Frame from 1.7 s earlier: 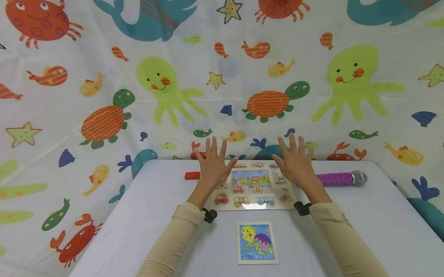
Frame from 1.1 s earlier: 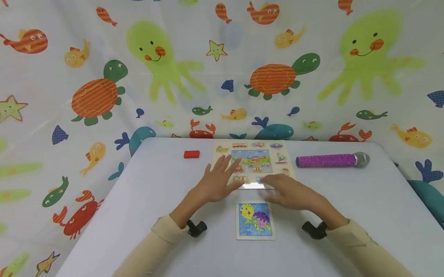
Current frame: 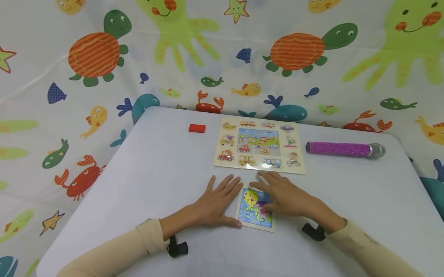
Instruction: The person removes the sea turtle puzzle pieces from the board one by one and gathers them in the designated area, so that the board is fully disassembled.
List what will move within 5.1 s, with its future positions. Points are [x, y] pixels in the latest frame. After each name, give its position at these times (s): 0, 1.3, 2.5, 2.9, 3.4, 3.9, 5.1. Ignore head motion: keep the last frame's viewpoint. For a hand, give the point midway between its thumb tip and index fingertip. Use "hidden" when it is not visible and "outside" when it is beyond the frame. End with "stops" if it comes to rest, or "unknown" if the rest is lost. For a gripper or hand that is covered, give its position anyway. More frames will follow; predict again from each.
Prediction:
blue corner puzzle piece with yellow turtle face: [250, 197] [250, 197] [250, 197] [250, 197] [249, 194] [249, 190] [292, 185]
right hand: [252, 200] [238, 198] [237, 198] [236, 197] [240, 196] [240, 194] [286, 186]

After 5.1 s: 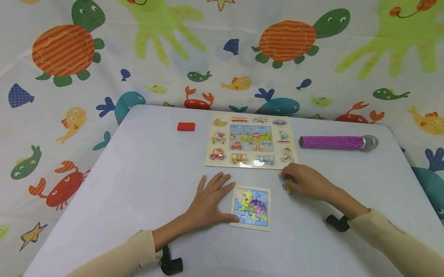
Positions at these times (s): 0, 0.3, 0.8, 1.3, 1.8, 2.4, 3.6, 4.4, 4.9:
blue and yellow edge puzzle piece: [252, 195] [252, 195] [252, 195] [252, 195] [252, 195] [249, 195] [248, 194] [249, 191] [303, 184]
right hand: [279, 184] [282, 189] [260, 190] [242, 198] [242, 198] [241, 199] [242, 197] [243, 189] [295, 182]

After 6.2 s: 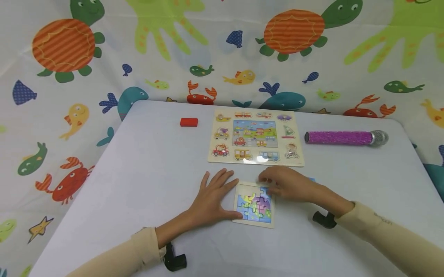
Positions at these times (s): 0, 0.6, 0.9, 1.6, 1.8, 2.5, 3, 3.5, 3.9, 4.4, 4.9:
blue corner puzzle piece with purple tip: [265, 192] [265, 191] [265, 190] [267, 188] [291, 173] [331, 185] stops
blue puzzle piece with yellow flipper: [244, 202] [244, 202] [244, 202] [244, 202] [244, 202] [244, 202] [244, 202] [244, 202] [242, 200] [243, 199] [284, 185]
right hand: [259, 189] [257, 194] [258, 195] [265, 184] [289, 171] [327, 181] [306, 177] [239, 198] [238, 201] [237, 204] [272, 190]

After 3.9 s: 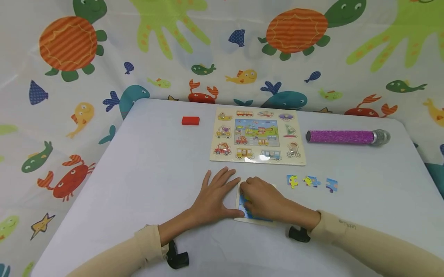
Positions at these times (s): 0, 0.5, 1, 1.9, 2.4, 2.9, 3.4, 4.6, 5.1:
blue puzzle piece with yellow flipper: [243, 199] [245, 198] [285, 183] [295, 201] [295, 198] stops
yellow, green and purple puzzle piece: [256, 202] [256, 202] [256, 202] [256, 202] [256, 202] [256, 202] [256, 199] [256, 199] [272, 192]
right hand: [240, 199] [239, 202] [274, 189] [289, 204] [289, 200] [252, 201] [252, 203] [251, 203] [270, 191]

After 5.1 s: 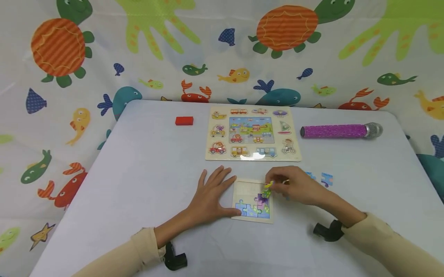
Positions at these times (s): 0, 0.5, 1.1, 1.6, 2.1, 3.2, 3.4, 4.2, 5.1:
yellow, green and purple puzzle piece: [267, 190] [310, 196] stops
purple turtle shell puzzle piece: [262, 201] [262, 201] [262, 201] [262, 201] [263, 199] [263, 197] [271, 189] [331, 199] hidden
right hand: [265, 189] [307, 193] [305, 192] [305, 193] [258, 200] [257, 199] [268, 192] [325, 200] [312, 198]

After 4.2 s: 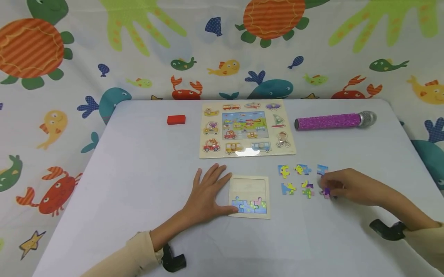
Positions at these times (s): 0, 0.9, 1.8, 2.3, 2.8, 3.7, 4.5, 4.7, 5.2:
plain blue corner puzzle piece: [237, 205] [237, 205] [237, 204] [236, 205] [237, 206] [293, 212] hidden hidden hidden
right hand: [321, 192] [308, 192] [234, 206] [231, 207] [234, 204] [286, 206] [254, 204] [242, 206] [244, 208]

